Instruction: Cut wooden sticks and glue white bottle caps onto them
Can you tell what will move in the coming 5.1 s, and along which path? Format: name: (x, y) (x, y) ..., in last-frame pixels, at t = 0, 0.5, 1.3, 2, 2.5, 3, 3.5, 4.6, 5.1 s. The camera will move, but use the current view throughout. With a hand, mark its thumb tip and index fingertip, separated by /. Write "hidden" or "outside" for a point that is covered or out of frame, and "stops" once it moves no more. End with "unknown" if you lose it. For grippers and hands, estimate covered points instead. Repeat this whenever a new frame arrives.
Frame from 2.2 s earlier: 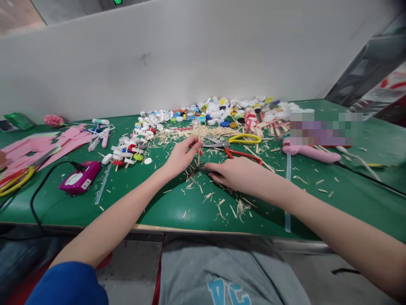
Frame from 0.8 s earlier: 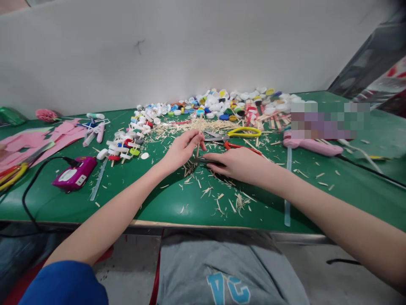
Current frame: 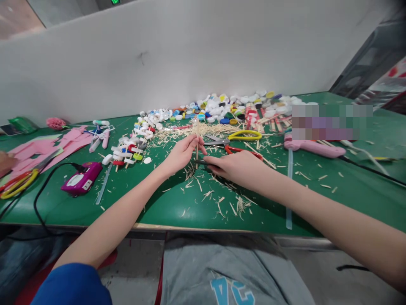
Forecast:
red utility knife: (216, 165) (214, 165) (212, 169) (213, 164) (215, 165) (214, 164) (213, 165) (220, 172) (226, 160)
left hand: (200, 138)/(204, 145) (199, 138)/(204, 146) (200, 137)/(203, 148) (198, 136)/(202, 146) (201, 137)/(202, 148) (201, 138)/(202, 148) (201, 137)/(203, 148) (196, 135)/(201, 145) (193, 131)/(200, 138)
right hand: (211, 168)/(208, 162) (211, 168)/(207, 162) (210, 171)/(208, 168) (212, 166)/(209, 162) (212, 167)/(209, 162) (210, 166)/(206, 156) (210, 167)/(209, 163) (209, 172)/(215, 174) (215, 158)/(220, 160)

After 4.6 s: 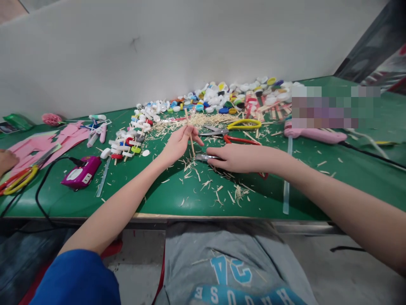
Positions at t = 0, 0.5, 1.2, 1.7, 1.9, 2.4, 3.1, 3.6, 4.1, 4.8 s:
thin wooden stick: (191, 138) (190, 128) (188, 131) (203, 145) (208, 139) (204, 140) (203, 141) stops
red utility knife: (219, 162) (225, 149) (234, 136) (235, 127) (233, 126) (230, 133) (233, 139) (226, 138) (240, 144) (241, 146)
left hand: (194, 124)/(199, 135) (190, 120)/(199, 128) (202, 129)/(205, 129) (220, 149)/(219, 144) (214, 136)/(211, 135) (208, 139)/(209, 138) (220, 144)/(210, 142) (221, 144)/(211, 142) (219, 146)/(212, 147) (216, 145)/(203, 150)
right hand: (208, 161)/(214, 164) (214, 148)/(219, 150) (216, 129)/(221, 137) (218, 125)/(225, 132) (219, 122)/(221, 132) (219, 131)/(219, 136) (213, 135)/(215, 136) (214, 138)/(218, 139) (216, 139)/(223, 140) (214, 137)/(223, 139)

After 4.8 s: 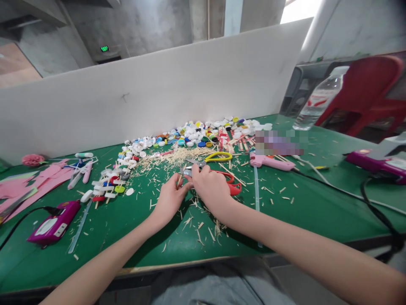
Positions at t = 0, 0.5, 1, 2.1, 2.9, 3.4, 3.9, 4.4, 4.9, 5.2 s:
thin wooden stick: (180, 180) (180, 180) (180, 177) (179, 177) (186, 174) (185, 173) (182, 176) (184, 175) (182, 168) (182, 168)
red utility knife: (213, 180) (211, 179) (207, 173) (208, 173) (211, 164) (203, 170) (210, 175) (217, 172) (204, 171) (202, 171)
left hand: (191, 181)/(181, 187) (191, 179)/(179, 187) (195, 177)/(186, 179) (192, 175)/(186, 180) (198, 173)/(192, 181) (195, 169)/(191, 178) (193, 173)/(186, 184) (194, 174)/(185, 186) (189, 168)/(187, 178) (188, 168)/(188, 179)
right hand: (189, 174)/(198, 174) (188, 173)/(197, 171) (188, 171)/(195, 168) (189, 173)/(192, 169) (201, 159)/(207, 160) (193, 172)/(195, 172) (197, 174)/(196, 169) (202, 165)/(209, 166) (192, 170)/(197, 170) (191, 171)/(197, 172)

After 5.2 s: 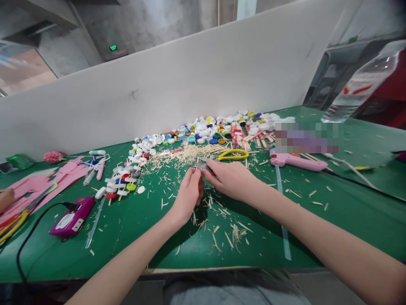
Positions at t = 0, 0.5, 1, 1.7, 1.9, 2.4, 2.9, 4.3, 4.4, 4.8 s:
thin wooden stick: (195, 168) (195, 176) (195, 176) (195, 177) (195, 176) (198, 178) hidden (193, 173) stops
red utility knife: (217, 171) (223, 174) (231, 178) (219, 174) (225, 176) (231, 182) (229, 173) (224, 171) (223, 171) (222, 174)
left hand: (201, 168)/(201, 179) (207, 172)/(200, 184) (208, 173)/(199, 186) (211, 172)/(204, 180) (208, 172)/(203, 181) (208, 175)/(203, 186) unknown
right hand: (205, 171)/(210, 172) (211, 172)/(209, 169) (214, 168)/(218, 168) (205, 172)/(208, 172) (209, 170)/(210, 169) (215, 175)/(215, 174) (212, 162)/(220, 163) (208, 164)/(215, 166) (207, 167)/(212, 169) (206, 169)/(213, 170)

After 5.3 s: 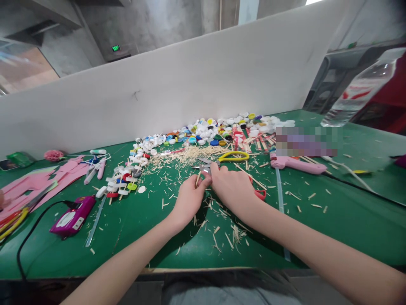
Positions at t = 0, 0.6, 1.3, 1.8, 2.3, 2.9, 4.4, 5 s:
thin wooden stick: (198, 178) (195, 166) (196, 170) (201, 168) (194, 172) (197, 170) (186, 160) (186, 161)
red utility knife: (230, 181) (231, 175) (226, 175) (230, 188) (230, 188) (230, 188) (236, 193) (239, 197)
left hand: (210, 176)/(198, 188) (201, 168)/(198, 181) (202, 168)/(202, 178) (205, 173)/(207, 170) (200, 173)/(202, 164) (198, 170)/(200, 169) (185, 161)/(190, 167) (184, 161)/(190, 167)

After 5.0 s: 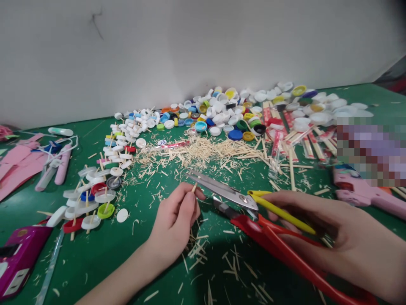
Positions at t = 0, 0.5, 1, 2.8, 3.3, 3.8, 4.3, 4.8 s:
thin wooden stick: (193, 189) (197, 194) (208, 199) hidden hidden (226, 220) (215, 200) (231, 214)
red utility knife: (276, 247) (277, 251) (283, 251) (257, 239) stops
scissors with yellow and red handles: (252, 202) (253, 205) (256, 215) hidden (248, 171) stops
left hand: (191, 191)/(201, 200) (195, 199)/(202, 204) (204, 206)/(213, 210) unknown
right hand: (269, 225)/(256, 202) (263, 240)/(251, 206) (264, 239)/(264, 232) unknown

